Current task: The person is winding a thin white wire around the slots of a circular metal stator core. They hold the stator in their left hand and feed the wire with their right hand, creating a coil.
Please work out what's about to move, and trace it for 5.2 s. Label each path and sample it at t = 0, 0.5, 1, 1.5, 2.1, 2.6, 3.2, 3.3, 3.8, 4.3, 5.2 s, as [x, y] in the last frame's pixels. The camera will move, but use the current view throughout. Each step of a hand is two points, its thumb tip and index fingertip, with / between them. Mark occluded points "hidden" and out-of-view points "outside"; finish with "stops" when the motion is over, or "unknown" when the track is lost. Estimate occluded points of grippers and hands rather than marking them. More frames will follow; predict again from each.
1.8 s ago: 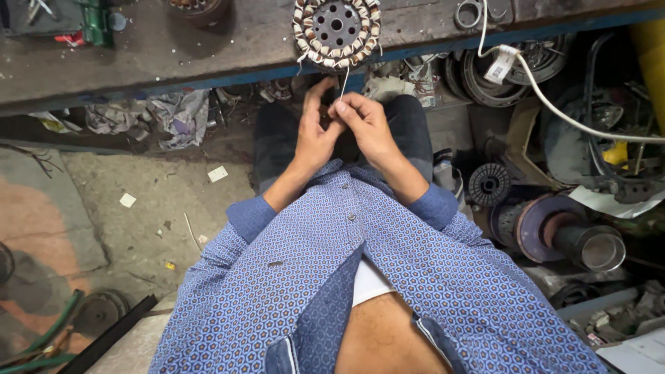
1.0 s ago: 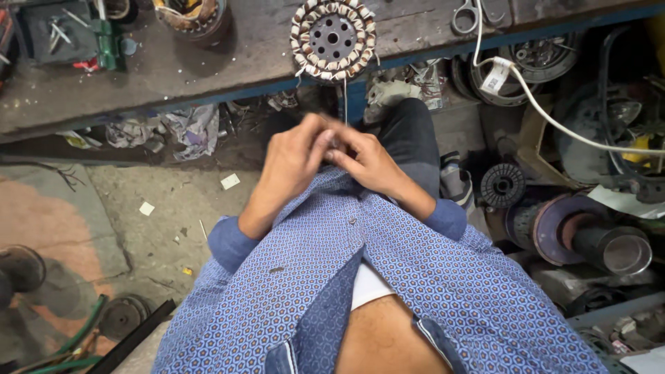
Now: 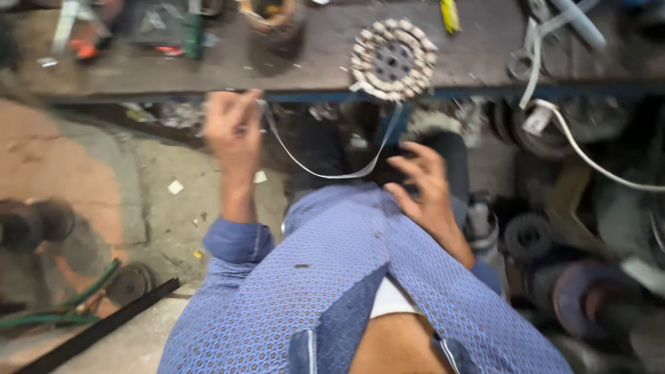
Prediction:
thin white binding wire: [332, 175] [366, 146] [376, 145] [382, 130] [382, 98] [381, 99] [378, 98] [377, 99] [427, 131] [380, 104] [382, 102]
left hand: [260, 107]/[260, 95] [377, 175]/[381, 165] [366, 157]/[369, 148] [392, 144]/[394, 138] [383, 71]/[381, 68] [383, 72]/[384, 67] [386, 73]/[387, 68] [385, 77]/[391, 70] [419, 118]/[425, 113] [377, 84]/[378, 83] [382, 84]/[385, 82]
right hand: [394, 189]/[396, 169] [402, 158]/[403, 141] [406, 151]/[401, 145] [408, 142]/[409, 136] [401, 123]/[406, 116] [400, 124]/[404, 121] [403, 125]/[405, 121] [404, 123]/[407, 121] [431, 160]/[433, 158] [391, 131]/[393, 129] [390, 132]/[392, 130]

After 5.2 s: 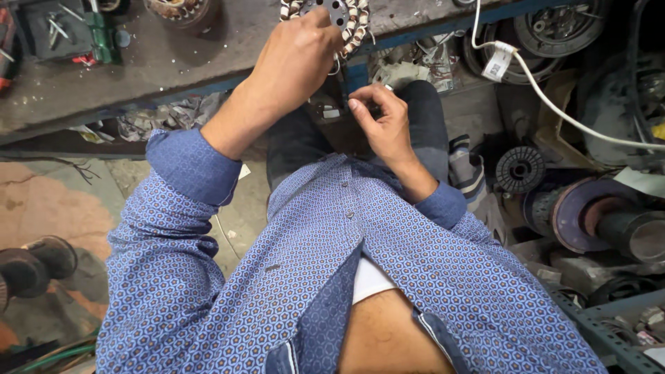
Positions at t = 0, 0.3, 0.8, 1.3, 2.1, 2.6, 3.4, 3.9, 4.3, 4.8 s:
thin white binding wire: [335, 71] [313, 81] [318, 82] [321, 84] [321, 83] [350, 98] [313, 94] [308, 77] stops
left hand: [329, 50]/[332, 46] [320, 39]/[325, 35] [326, 47]/[325, 44] [330, 55]/[332, 46] [323, 55]/[328, 42] [344, 97]/[355, 81] [331, 50]/[332, 45] [323, 47]/[325, 39] [329, 41]/[330, 37] [329, 39]/[328, 33]
right hand: [352, 101]/[354, 98] [351, 101]/[354, 99] [358, 102]/[360, 99] [357, 103]/[359, 100] [356, 103]/[359, 100] [359, 99]/[359, 91] [371, 84]/[373, 79] [372, 90]/[373, 85] stops

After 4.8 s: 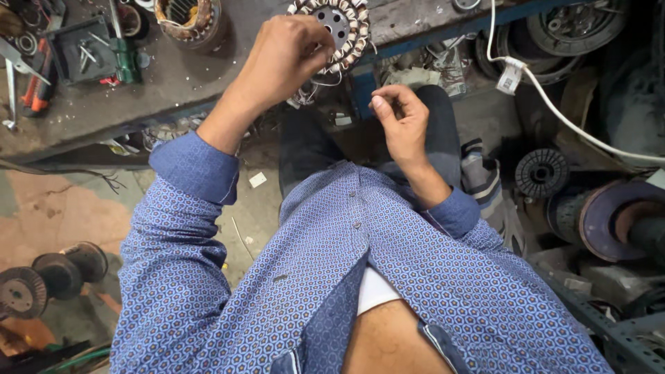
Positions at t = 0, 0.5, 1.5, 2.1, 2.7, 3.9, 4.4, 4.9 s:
thin white binding wire: [310, 90] [314, 89] [320, 83] [323, 84] [325, 79] [347, 80] [338, 82] [349, 110]
left hand: [328, 52]/[327, 46] [322, 54]/[323, 46] [328, 54]/[328, 46] [329, 57]/[328, 52] [326, 46]/[331, 34] [323, 100]/[328, 57] [319, 97]/[305, 27] [306, 75]/[291, 28]
right hand: [375, 99]/[376, 95] [375, 101]/[376, 97] [334, 83]/[322, 95] [352, 76]/[338, 88] [342, 75]/[328, 86] [377, 109]/[376, 118] [350, 120]/[359, 88] [354, 150]/[363, 154]

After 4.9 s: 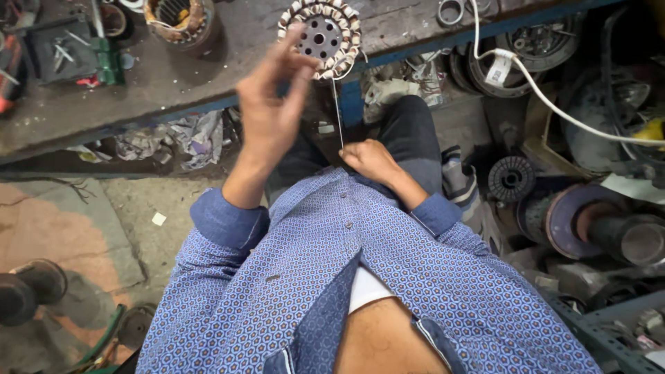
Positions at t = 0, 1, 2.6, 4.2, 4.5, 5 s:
round metal stator with white-wrapped coils: [319, 38] [319, 38] [354, 116] [309, 39] [318, 35] [318, 35]
thin white binding wire: [339, 116] [364, 106] [378, 119] [363, 114] [370, 112] [369, 124]
left hand: [307, 73]/[296, 26] [323, 98]/[319, 88] [353, 89]/[348, 91] [324, 69]/[298, 29] [334, 183]/[344, 151] [329, 266]/[353, 239]
right hand: [343, 154]/[351, 159] [404, 120]/[395, 123] [408, 97]/[411, 133] [398, 127]/[395, 138] [396, 129]/[392, 133] [371, 149]/[370, 135]

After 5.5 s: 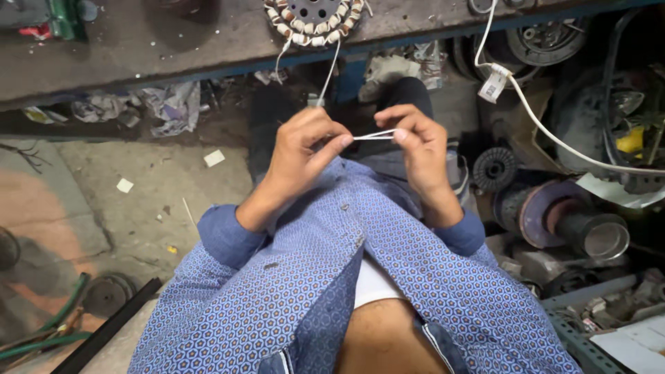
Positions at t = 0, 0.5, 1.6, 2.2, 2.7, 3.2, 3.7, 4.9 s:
thin white binding wire: [369, 136] [361, 145] [328, 92] [321, 72] [321, 79] [328, 106] [289, 129] [323, 138]
left hand: [348, 142]/[346, 136] [328, 135]/[328, 124] [335, 151]/[334, 120] [332, 98]/[316, 72] [331, 105]/[343, 115] [328, 148]/[340, 158] [235, 123]/[259, 129] [339, 188]/[338, 180]
right hand: [399, 133]/[395, 140] [429, 144]/[425, 148] [330, 162]/[331, 155] [364, 130]/[366, 130] [359, 134]/[360, 134] [335, 156]/[330, 121] [353, 140]/[348, 141] [357, 132]/[357, 118]

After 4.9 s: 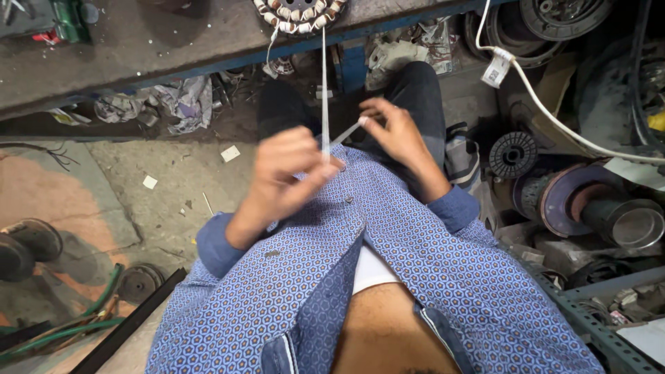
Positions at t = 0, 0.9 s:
thin white binding wire: [325, 125] [347, 57]
left hand: [336, 171]/[336, 163] [393, 119]/[389, 69]
right hand: [363, 118]/[363, 105] [393, 112]/[385, 107]

